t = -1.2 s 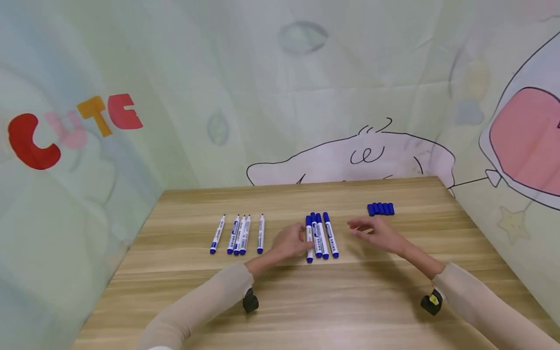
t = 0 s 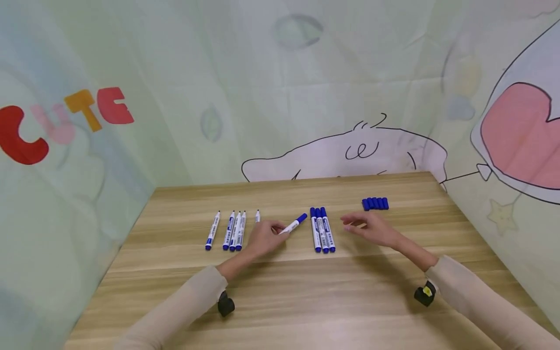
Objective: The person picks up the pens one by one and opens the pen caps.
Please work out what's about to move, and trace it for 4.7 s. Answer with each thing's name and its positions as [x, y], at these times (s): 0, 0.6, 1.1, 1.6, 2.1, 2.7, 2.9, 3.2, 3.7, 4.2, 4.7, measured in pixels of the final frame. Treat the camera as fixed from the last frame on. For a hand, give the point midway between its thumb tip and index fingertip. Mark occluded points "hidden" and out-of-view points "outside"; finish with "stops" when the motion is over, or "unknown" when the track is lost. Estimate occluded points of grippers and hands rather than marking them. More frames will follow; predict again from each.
white marker pen: [289, 228] [293, 227] [293, 230] [292, 229] [294, 227] [301, 234] [301, 234] [301, 233] [279, 220] [288, 223] [289, 221]
blue pen cap: [302, 218] [311, 219] [315, 227] [316, 231] [318, 227] [317, 233] [318, 233] [317, 232] [345, 222] [335, 222] [336, 220]
left hand: [278, 232] [280, 230] [280, 231] [282, 229] [284, 227] [296, 232] [297, 233] [297, 233] [277, 222] stops
right hand: [332, 223] [331, 223] [327, 222] [318, 220] [308, 228] [309, 235] [309, 238] [308, 238] [331, 225] [324, 226] [325, 225]

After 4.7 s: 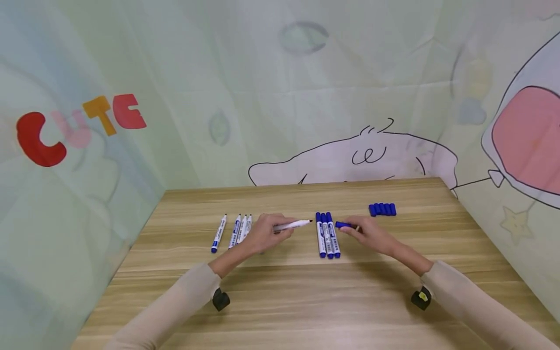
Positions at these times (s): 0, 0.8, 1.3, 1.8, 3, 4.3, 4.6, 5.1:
white marker pen: [293, 225] [283, 225] [280, 232] [281, 237] [273, 237] [264, 236] stops
blue pen cap: [341, 225] [348, 222] [352, 217] [360, 212] [400, 202] [399, 210] stops
left hand: [285, 225] [280, 219] [275, 225] [276, 231] [267, 227] [258, 229] stops
right hand: [330, 230] [335, 225] [340, 218] [349, 214] [388, 202] [388, 208] stops

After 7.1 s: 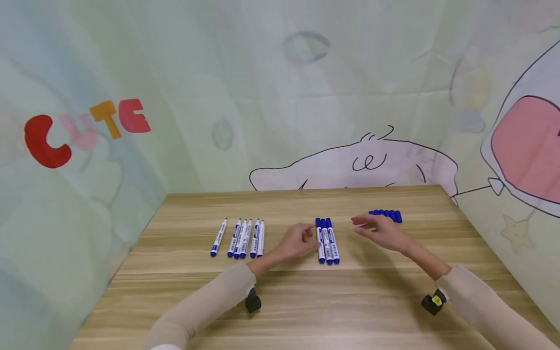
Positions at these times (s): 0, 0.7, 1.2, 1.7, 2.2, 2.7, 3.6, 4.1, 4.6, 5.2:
white marker pen: [320, 244] [322, 243] [318, 243] [310, 244] [304, 241] [299, 236] [304, 234] [307, 241] [309, 237] [311, 236]
blue pen cap: [318, 223] [319, 222] [319, 222] [319, 224] [317, 232] [318, 228] [326, 233] [326, 241] [326, 237] [327, 236]
left hand: [306, 235] [314, 237] [310, 236] [300, 239] [289, 244] [287, 238] [295, 234] [303, 239] [304, 237] [305, 235]
right hand: [343, 224] [346, 228] [346, 230] [345, 232] [343, 232] [339, 228] [318, 233] [316, 243] [316, 241] [317, 237]

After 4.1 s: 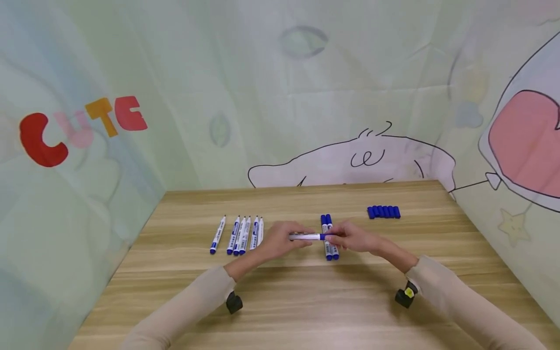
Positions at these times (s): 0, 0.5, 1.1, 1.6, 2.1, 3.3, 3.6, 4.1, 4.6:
white marker pen: [306, 237] [308, 234] [310, 233] [309, 235] [300, 227] [301, 226] [300, 225] [293, 228] [288, 226]
blue pen cap: [325, 237] [325, 233] [326, 233] [328, 235] [341, 230] [340, 224] stops
left hand: [302, 236] [303, 234] [304, 232] [305, 235] [294, 228] [293, 226] [291, 226] [289, 225] [284, 221]
right hand: [315, 240] [314, 238] [316, 234] [317, 239] [325, 234] [326, 228] [327, 228] stops

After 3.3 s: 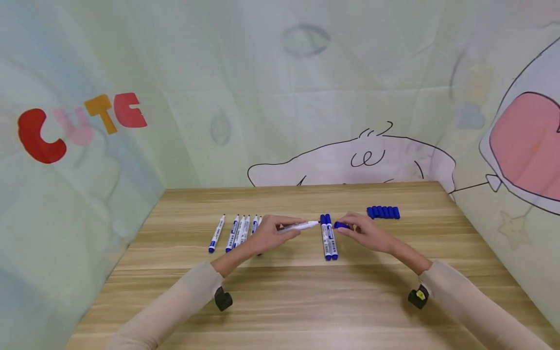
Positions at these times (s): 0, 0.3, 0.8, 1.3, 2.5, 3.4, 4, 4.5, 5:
white marker pen: [300, 226] [301, 225] [295, 226] [290, 225] [276, 226] [274, 231] [272, 235] [267, 244] [264, 243]
blue pen cap: [339, 225] [342, 224] [343, 225] [344, 225] [348, 223] stops
left hand: [293, 226] [290, 226] [288, 224] [283, 220] [270, 220] [266, 224] [265, 231] [262, 232] [260, 230]
right hand: [325, 228] [327, 228] [329, 229] [331, 229] [335, 225] [335, 228] stops

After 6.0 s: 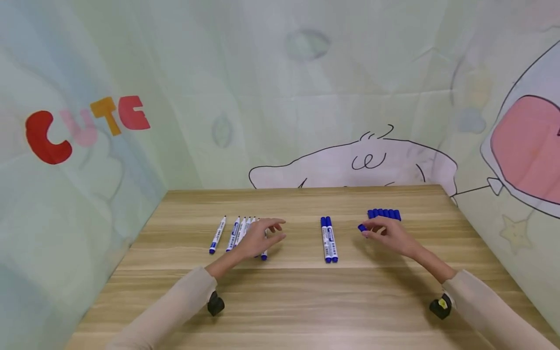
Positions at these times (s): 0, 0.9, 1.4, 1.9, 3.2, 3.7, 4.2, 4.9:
blue pen cap: [362, 227] [394, 204] [401, 205] [405, 212] [403, 215] hidden hidden [400, 213]
left hand: [275, 228] [285, 234] [288, 237] [290, 239] [300, 237] [302, 234] [310, 228] [316, 232]
right hand: [351, 229] [381, 206] [389, 206] [394, 209] [392, 209] [373, 211] [358, 219] [355, 224]

